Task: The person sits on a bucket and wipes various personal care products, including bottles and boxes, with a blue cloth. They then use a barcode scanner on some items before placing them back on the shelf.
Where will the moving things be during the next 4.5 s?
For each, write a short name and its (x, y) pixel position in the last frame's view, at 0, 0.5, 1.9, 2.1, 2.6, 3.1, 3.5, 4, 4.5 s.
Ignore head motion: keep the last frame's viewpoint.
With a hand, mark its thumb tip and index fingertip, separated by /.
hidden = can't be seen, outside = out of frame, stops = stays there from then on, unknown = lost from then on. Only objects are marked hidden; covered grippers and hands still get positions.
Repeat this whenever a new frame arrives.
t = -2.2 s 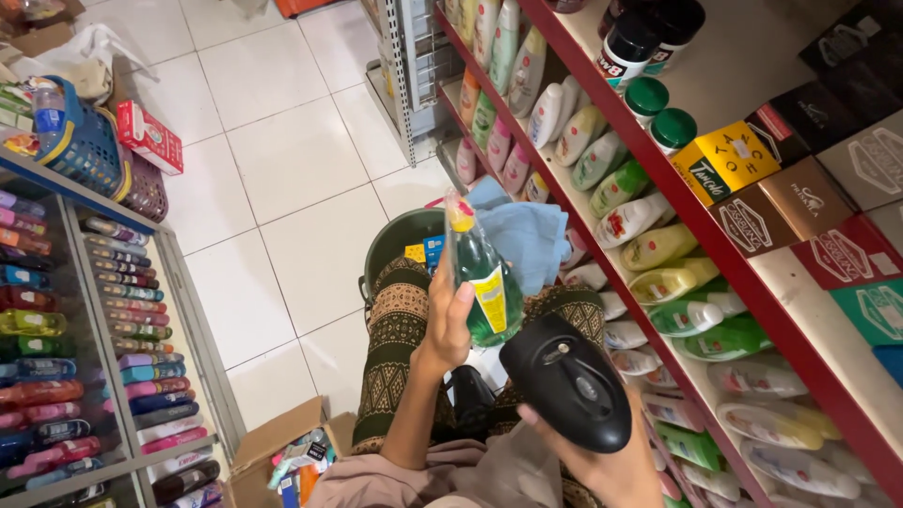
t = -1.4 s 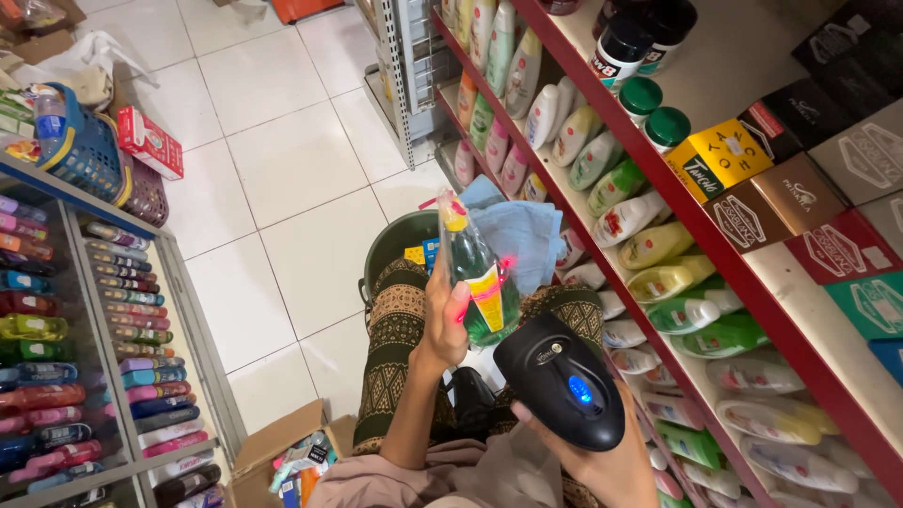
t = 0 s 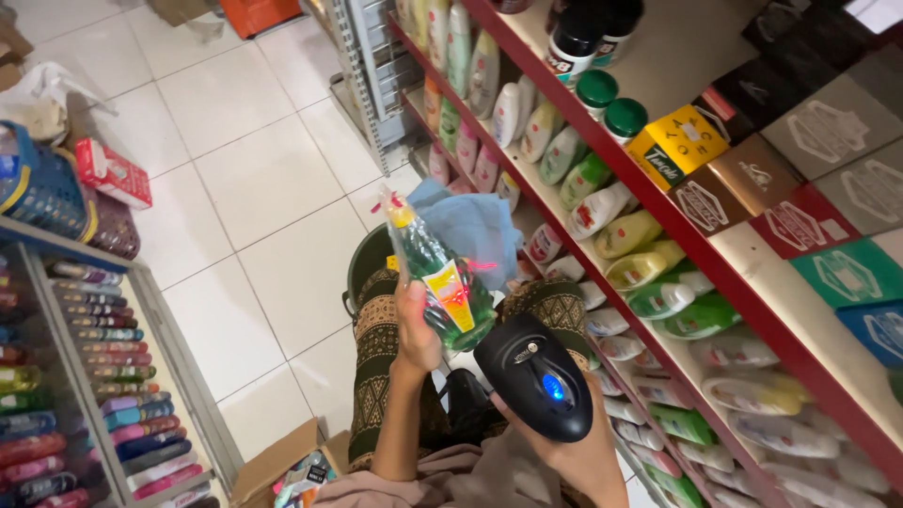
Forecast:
green bottle with yellow label: (439, 282) (452, 281) (478, 301) (469, 296) (502, 320) (561, 387) (600, 355) (598, 373) outside
blue cloth: (470, 229) (470, 229) (470, 229) (470, 229) (544, 302) (588, 370) (597, 302) (620, 333) (693, 367)
left hand: (416, 284)/(442, 257) (426, 278)/(459, 258) (461, 289)/(473, 256) (452, 285)/(462, 252) (491, 288)/(504, 303) (579, 370)/(571, 363) (599, 406)/(591, 323) (591, 404)/(603, 357) (698, 401)/(689, 351)
right hand: (497, 404)/(515, 377) (557, 423)/(558, 363) (490, 456)/(474, 445) (488, 453)/(465, 439) (681, 410)/(653, 383) (624, 371)/(611, 348) (654, 340)/(647, 326) (631, 371)/(636, 349) outside

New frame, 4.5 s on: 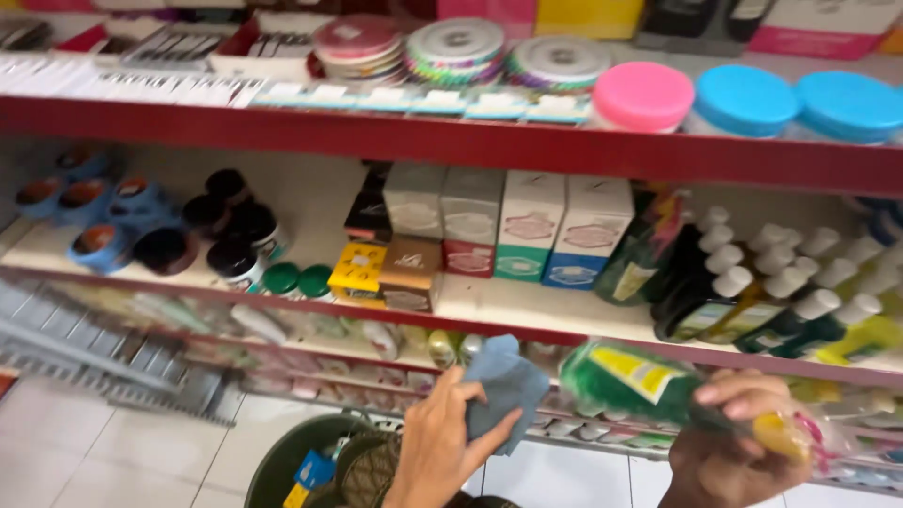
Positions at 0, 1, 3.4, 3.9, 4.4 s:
green bottle with yellow label: (663, 388) (660, 291) hidden hidden hidden
blue cloth: (504, 388) (554, 367) outside outside outside
left hand: (513, 418)/(478, 388) (535, 387)/(544, 359) outside outside outside
right hand: (748, 457)/(731, 419) (671, 271)/(699, 262) unknown

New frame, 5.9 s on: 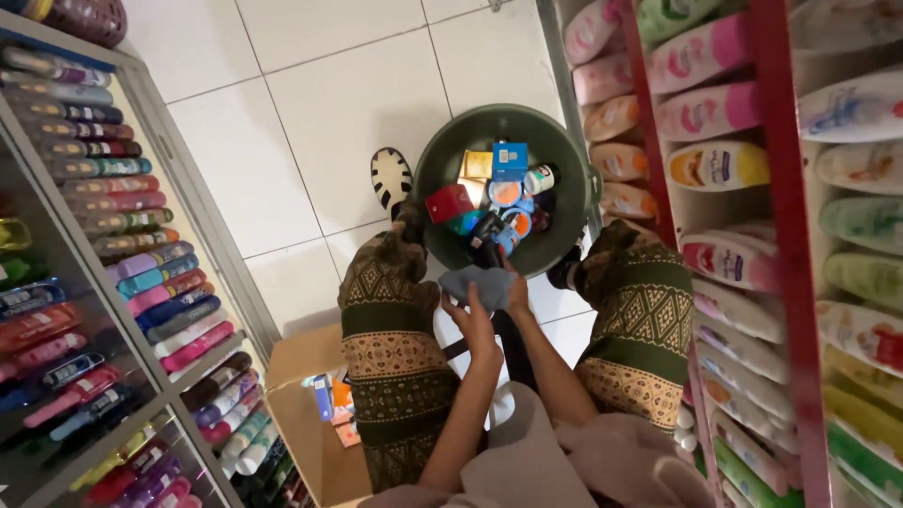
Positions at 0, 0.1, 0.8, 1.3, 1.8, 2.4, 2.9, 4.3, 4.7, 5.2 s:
blue cloth: (477, 286) (477, 285) (510, 273) (531, 283) (546, 308) (539, 309) (535, 302) (550, 431) (602, 428) (597, 392)
left hand: (472, 284)/(446, 284) (474, 284)/(449, 284) (501, 274)/(486, 258) (514, 295)/(486, 262) (546, 350)/(483, 288) (516, 322)/(511, 323) (476, 304)/(484, 283) (405, 387)/(426, 376) (550, 480)/(542, 393) (531, 474)/(500, 386)
right hand: (490, 275)/(499, 252) (492, 268)/(498, 247) (489, 249)/(482, 226) (552, 243)/(512, 231) (585, 301)/(566, 278) (571, 318)/(561, 290) (591, 303)/(598, 271) (642, 417)/(625, 391) (705, 386)/(662, 348) (643, 442)/(657, 347)

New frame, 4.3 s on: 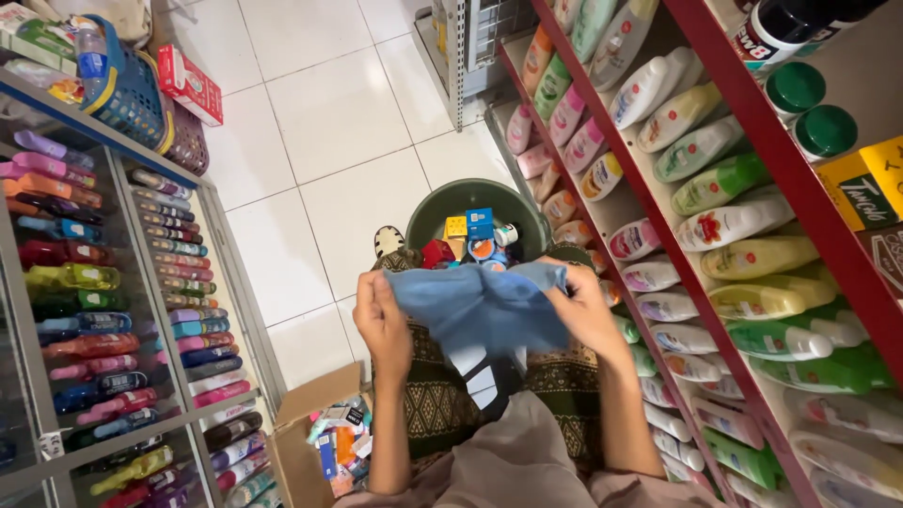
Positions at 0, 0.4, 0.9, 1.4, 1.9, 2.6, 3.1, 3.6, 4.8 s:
blue cloth: (483, 303) (511, 287) (503, 265) (494, 252) (504, 256) (483, 327) (485, 349) (492, 338) outside
left hand: (381, 278)/(397, 282) (476, 313)/(468, 269) (459, 302)/(433, 250) (456, 308)/(445, 262) (437, 305)/(437, 280) (461, 310)/(465, 277) (478, 355)/(492, 308) (485, 329)/(492, 284) (885, 298)/outside
right hand: (536, 277)/(529, 272) (562, 241)/(544, 239) (551, 308)/(555, 255) (563, 302)/(559, 263) (576, 286)/(579, 265) (504, 330)/(496, 316) (474, 327)/(498, 267) (486, 343)/(482, 322) outside

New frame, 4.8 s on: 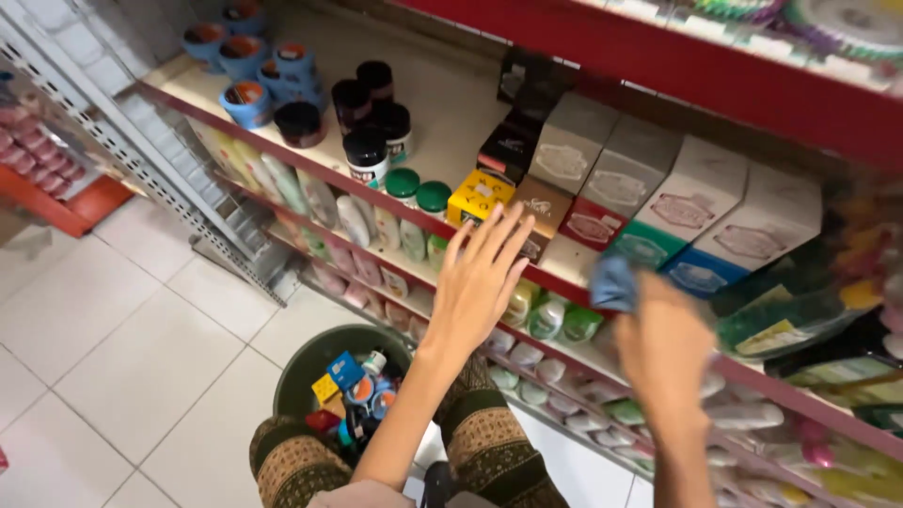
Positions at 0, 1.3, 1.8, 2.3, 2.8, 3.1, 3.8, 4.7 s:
blue cloth: (614, 282) (626, 273) (347, 329) (367, 414) (366, 432) (313, 407) (347, 420) (274, 481)
brown product box: (334, 405) (334, 405) (334, 405) (337, 400) (340, 395) (342, 393) (269, 429) (268, 500)
left hand: (523, 264)/(530, 219) (517, 259)/(486, 225) (289, 394)/(278, 396) (321, 411)/(316, 415) (326, 421)/(330, 433) (341, 410)/(327, 406) (275, 442)/(243, 421) (326, 490)/(231, 444)
right hand: (628, 316)/(640, 275) (625, 298)/(641, 264) (346, 334)/(348, 322) (348, 394)/(355, 397) (347, 413)/(348, 424) (299, 415)/(313, 388) (341, 411)/(329, 402) (248, 504)/(199, 468)

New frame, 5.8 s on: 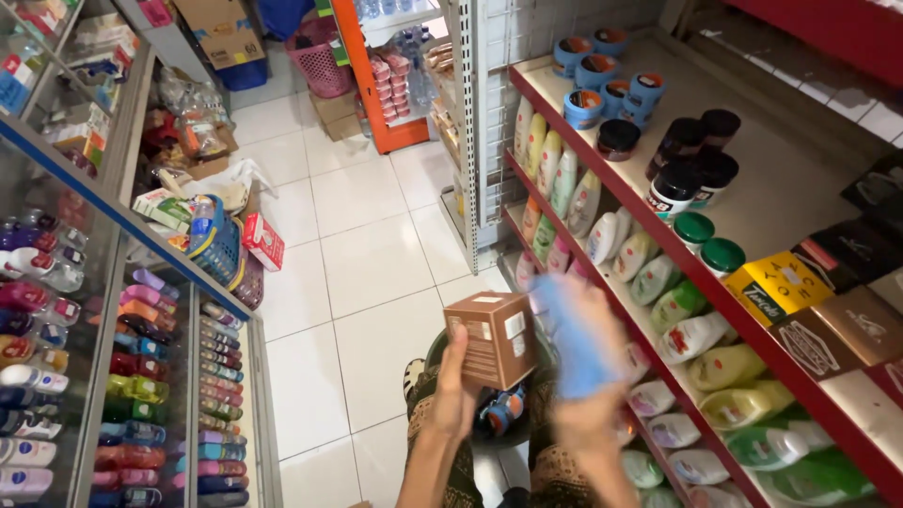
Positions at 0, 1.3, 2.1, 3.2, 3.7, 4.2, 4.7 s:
blue cloth: (576, 336) (538, 374) (513, 384) (530, 344) (512, 354) (530, 369) (593, 359)
brown product box: (491, 339) (471, 369) (457, 345) (482, 358) (474, 369) (490, 356) (469, 328)
left hand: (460, 332)/(493, 313) (466, 366)/(463, 302) (405, 323)/(449, 291) (467, 346)/(478, 319) (457, 340)/(484, 321) (450, 330)/(493, 323) (425, 312)/(471, 301)
right hand: (577, 360)/(580, 295) (536, 392)/(526, 329) (515, 392)/(486, 353) (522, 338)/(514, 291) (499, 366)/(483, 323) (509, 403)/(485, 352) (630, 355)/(581, 320)

